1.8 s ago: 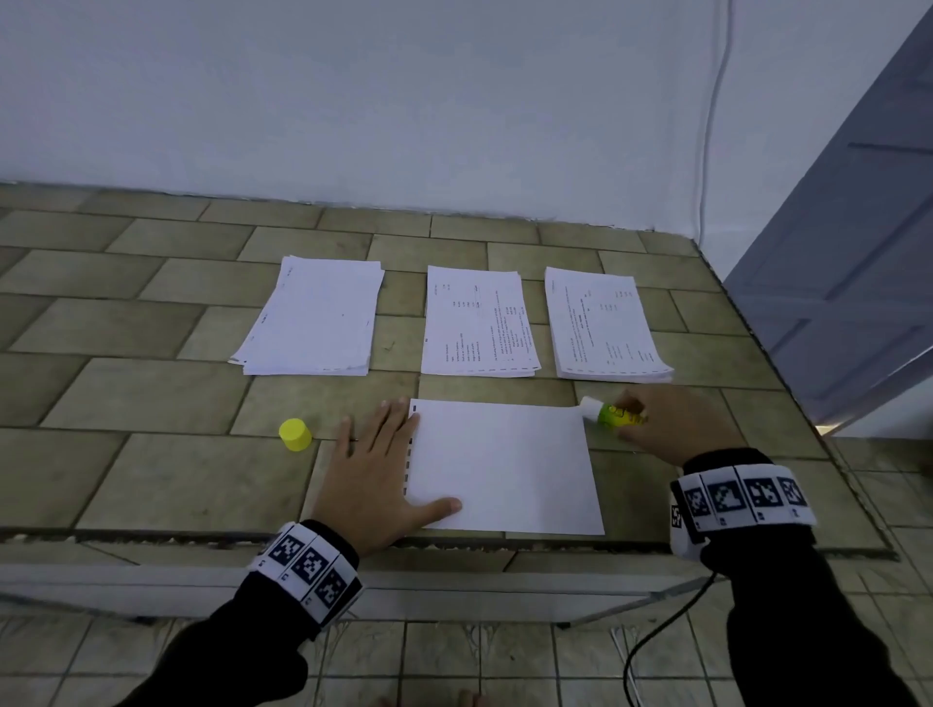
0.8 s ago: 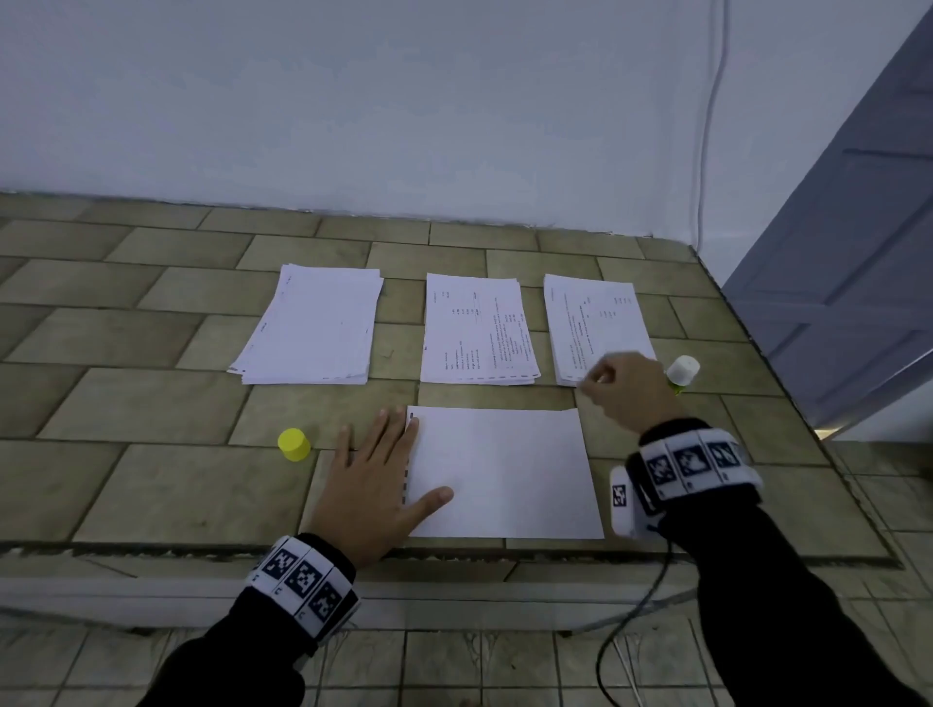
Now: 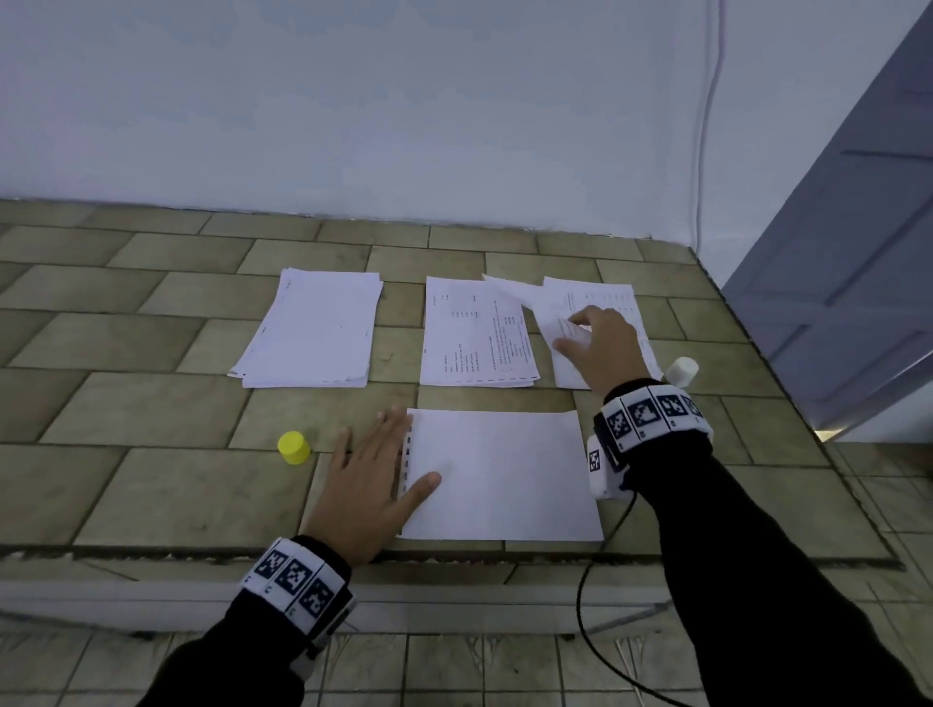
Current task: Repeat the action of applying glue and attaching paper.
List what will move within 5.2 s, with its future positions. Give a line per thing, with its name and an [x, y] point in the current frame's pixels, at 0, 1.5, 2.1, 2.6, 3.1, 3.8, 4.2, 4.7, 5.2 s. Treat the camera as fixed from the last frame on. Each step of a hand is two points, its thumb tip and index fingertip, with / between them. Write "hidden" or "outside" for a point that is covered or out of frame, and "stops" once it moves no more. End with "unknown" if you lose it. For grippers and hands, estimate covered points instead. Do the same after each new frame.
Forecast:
paper sheet printed with text: [566, 318] [496, 465] [500, 469] [499, 470] [499, 470] [505, 473] [508, 470] [503, 473] [501, 472]
left hand: [433, 472]/[411, 408] [420, 474]/[423, 462] [427, 485]/[427, 461] [427, 490]/[427, 466] [427, 493]/[426, 472] [446, 457]/[425, 422] [434, 469]/[428, 433] [443, 466]/[425, 431] [443, 466]/[425, 431]
right hand: [555, 339]/[571, 323] [568, 486]/[562, 457] [572, 498]/[570, 457] [573, 502]/[571, 460] [573, 503]/[570, 461] [570, 492]/[565, 452] [432, 462]/[443, 416] [557, 446]/[586, 423] [513, 460]/[522, 415]

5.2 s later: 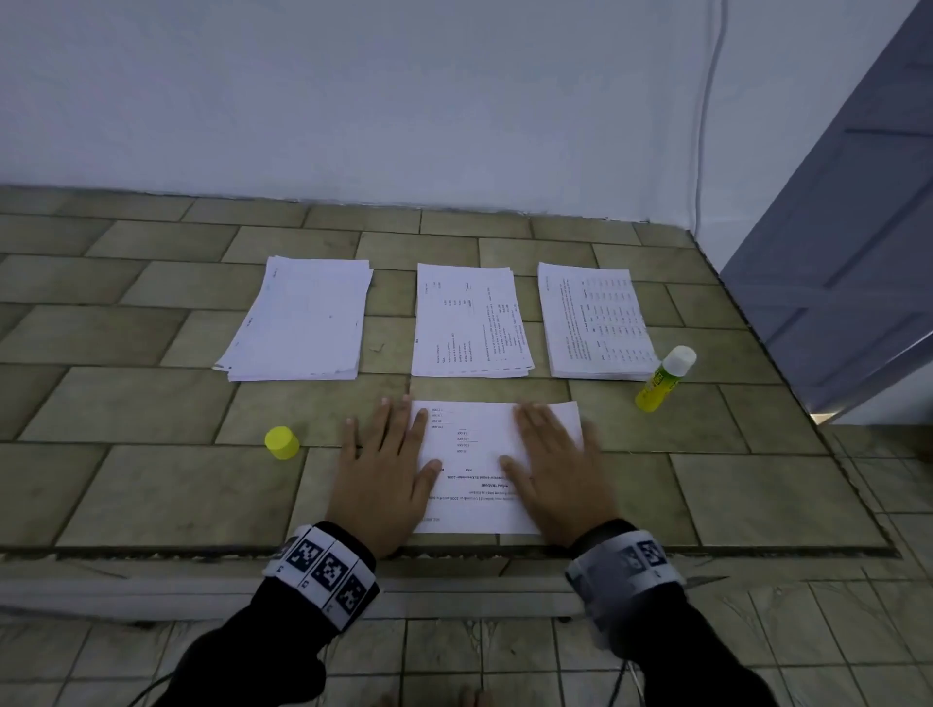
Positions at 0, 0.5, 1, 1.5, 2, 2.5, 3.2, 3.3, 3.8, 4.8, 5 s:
yellow glue stick: [665, 379] [665, 379] [665, 379] [665, 379] [665, 379] [663, 380] [661, 380] [662, 380] [654, 381] [527, 396] [505, 400]
paper sheet printed with text: [494, 465] [497, 465] [502, 470] [492, 287] [469, 321] stops
blank white paper sheet: [300, 316] [300, 316] [300, 316] [300, 316] [300, 316] [300, 316] [303, 309] [302, 309] [419, 295] [490, 464] [489, 465]
left hand: [436, 459]/[418, 423] [445, 457]/[417, 417] [454, 467]/[415, 407] [453, 468]/[410, 403] [453, 465]/[415, 407] [433, 416]/[421, 379] [332, 363]/[291, 330] [322, 348]/[287, 319] [402, 382]/[390, 325] [445, 480]/[408, 403] [437, 501]/[406, 420]
right hand: [506, 453]/[517, 406] [566, 434]/[563, 395] [561, 403]/[557, 408] [553, 315]/[556, 301] [514, 352]/[521, 339] [606, 306]/[624, 280] [648, 382]/[668, 373] [647, 383]/[668, 375] [639, 395]/[659, 378] [522, 403]/[529, 375] [496, 409]/[505, 373]

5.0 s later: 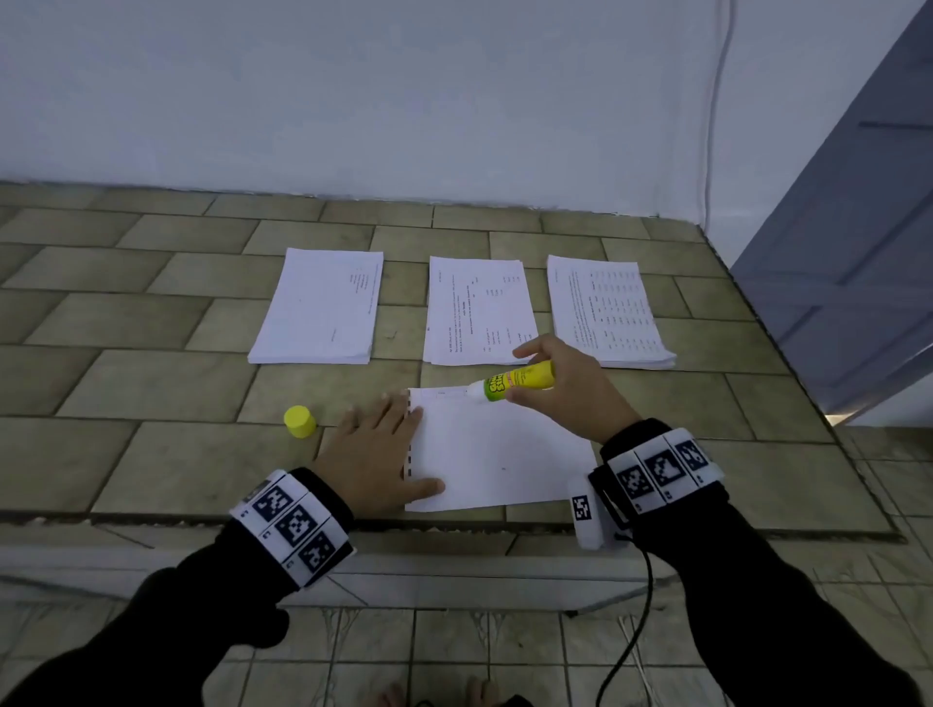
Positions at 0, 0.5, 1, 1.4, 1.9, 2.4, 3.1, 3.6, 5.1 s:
yellow glue stick: [513, 382] [479, 376] [442, 368] [446, 369] [585, 373] [433, 412] [581, 414] [441, 462] [428, 462]
blank white paper sheet: [497, 445] [490, 455] [479, 456] [481, 454] [499, 453] [487, 484] [498, 452] [530, 428] [518, 419]
left hand: [447, 478]/[418, 403] [457, 476]/[420, 402] [455, 470]/[413, 396] [454, 470]/[411, 396] [453, 469]/[410, 394] [458, 481]/[417, 398] [456, 481]/[417, 404] [421, 442]/[421, 404] [416, 448]/[418, 402]
right hand: [505, 391]/[514, 357] [472, 392]/[481, 376] [440, 386]/[446, 370] [447, 385]/[452, 364] [573, 387]/[585, 365] [424, 428]/[438, 423] [568, 427]/[578, 420] [428, 477]/[433, 454] [424, 479]/[419, 458]

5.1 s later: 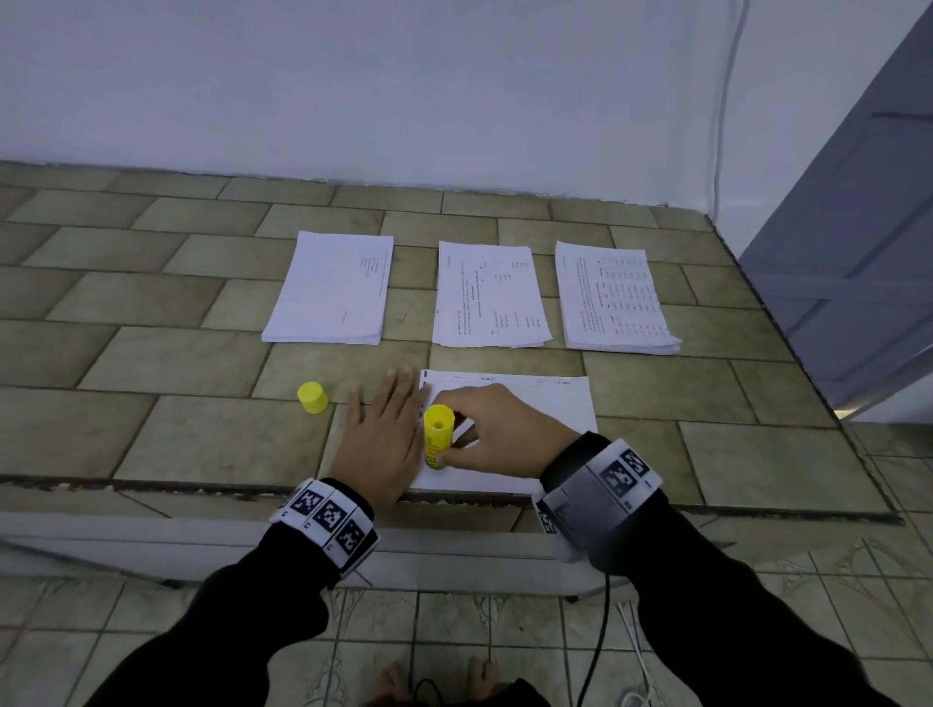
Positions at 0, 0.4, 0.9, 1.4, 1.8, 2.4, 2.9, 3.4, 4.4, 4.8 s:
yellow glue stick: [437, 436] [444, 357] [507, 414] [512, 358] [562, 391] [586, 393] [594, 356] [644, 361] [676, 339] [676, 339]
blank white paper sheet: [525, 398] [494, 428] [488, 411] [508, 412] [509, 414] [511, 419] [507, 413] [509, 407] stops
paper sheet printed with a table: [612, 296] [612, 296] [612, 296] [612, 296] [612, 296] [612, 296] [612, 296] [612, 296] [606, 278] [607, 283]
left hand: [425, 424]/[427, 382] [424, 419]/[426, 382] [461, 449]/[428, 380] [461, 449]/[427, 380] [460, 450]/[424, 380] [459, 451]/[424, 381] [460, 449]/[425, 381] [462, 448]/[425, 380] [448, 431]/[423, 378] [446, 431]/[425, 379]
right hand: [434, 452]/[429, 432] [446, 379]/[448, 361] [502, 444]/[499, 418] [506, 386]/[509, 368] [556, 422]/[552, 396] [577, 419]/[571, 394] [589, 376]/[589, 348] [636, 372]/[650, 351] [576, 323]/[583, 312] [572, 333]/[600, 321]

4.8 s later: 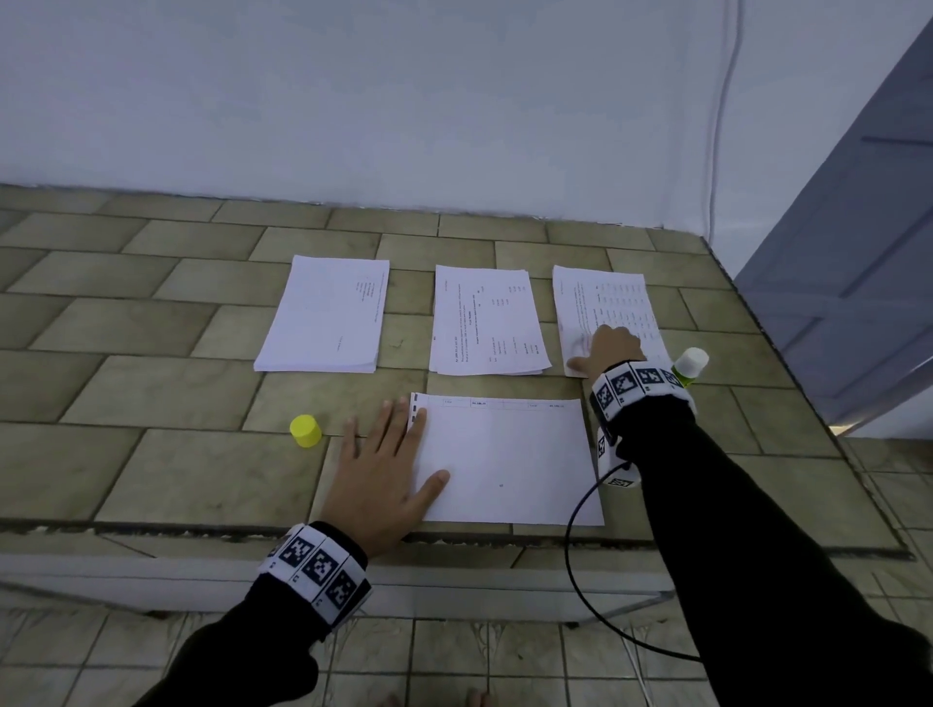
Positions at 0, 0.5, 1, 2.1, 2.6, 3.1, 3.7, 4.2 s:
paper sheet printed with a table: [606, 311] [535, 289] [488, 393] [501, 454] stops
left hand: [445, 467]/[422, 409] [429, 439]/[411, 390] [412, 417]/[420, 390] [426, 458]/[431, 444] [423, 464]/[426, 447] stops
right hand: [571, 359]/[599, 346] [545, 345]/[551, 316] [548, 450]/[533, 407] [571, 480]/[572, 452] [572, 490]/[573, 452] [572, 495]/[575, 443] stops

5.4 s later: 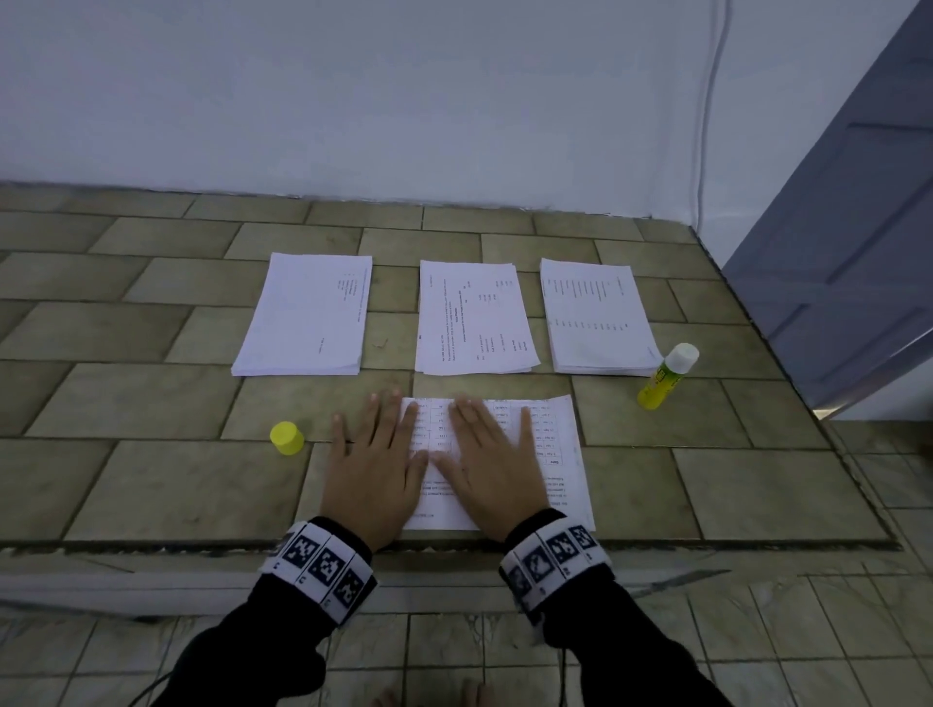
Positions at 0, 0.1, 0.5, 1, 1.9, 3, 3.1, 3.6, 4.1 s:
paper sheet printed with a table: [499, 452] [485, 462] [487, 462] [491, 463] [494, 463] [472, 314] stops
left hand: [421, 452]/[410, 417] [421, 451]/[407, 414] [423, 449]/[409, 413] [418, 449]/[407, 411] [428, 443]/[405, 401] [441, 451]/[402, 398] [440, 451]/[403, 400] [433, 450]/[400, 394] [346, 321]/[304, 308]
right hand: [437, 448]/[452, 400] [498, 441]/[513, 396] [501, 437]/[533, 404] [542, 447]/[558, 399] [563, 395]/[557, 392] [519, 347]/[523, 335] [521, 345]/[527, 334] [509, 341]/[525, 331] [624, 310]/[672, 281]

